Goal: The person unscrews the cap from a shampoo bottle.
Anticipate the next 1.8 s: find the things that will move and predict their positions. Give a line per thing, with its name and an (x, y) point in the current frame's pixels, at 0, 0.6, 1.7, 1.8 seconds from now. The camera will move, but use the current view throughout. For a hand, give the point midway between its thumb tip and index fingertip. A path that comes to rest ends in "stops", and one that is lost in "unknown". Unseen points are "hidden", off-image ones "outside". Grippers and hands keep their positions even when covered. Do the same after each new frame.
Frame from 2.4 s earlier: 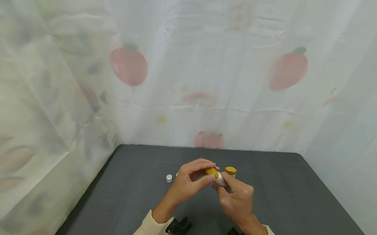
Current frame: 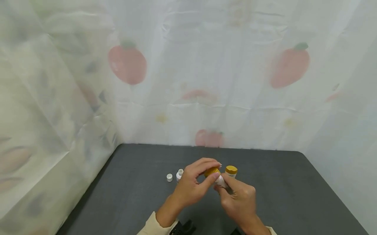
left hand: (216, 172) (217, 173) (220, 179) (219, 180)

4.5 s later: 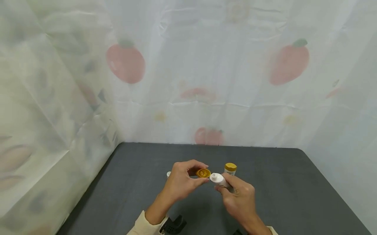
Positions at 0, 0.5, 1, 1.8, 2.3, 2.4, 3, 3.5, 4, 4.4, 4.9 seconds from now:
white shampoo bottle: (220, 181) (219, 182) (217, 180) (216, 178) (215, 178) (215, 178) (213, 178) stops
gold oval bottle cap: (203, 173) (201, 175) (199, 176) (200, 177) (201, 178) (201, 179) (200, 182) stops
left hand: (205, 176) (202, 178) (200, 178) (200, 178) (200, 180) (200, 180) (198, 183) (196, 184) stops
right hand: (212, 183) (211, 184) (209, 183) (208, 177) (207, 176) (207, 176) (206, 176) stops

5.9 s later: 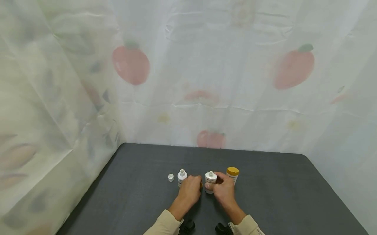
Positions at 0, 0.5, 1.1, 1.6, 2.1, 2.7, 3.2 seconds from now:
left hand: (194, 188) (193, 188) (193, 189) (194, 188) (198, 183) (208, 181) (226, 179)
right hand: (203, 180) (203, 181) (203, 181) (203, 183) (210, 182) (226, 187) (236, 185)

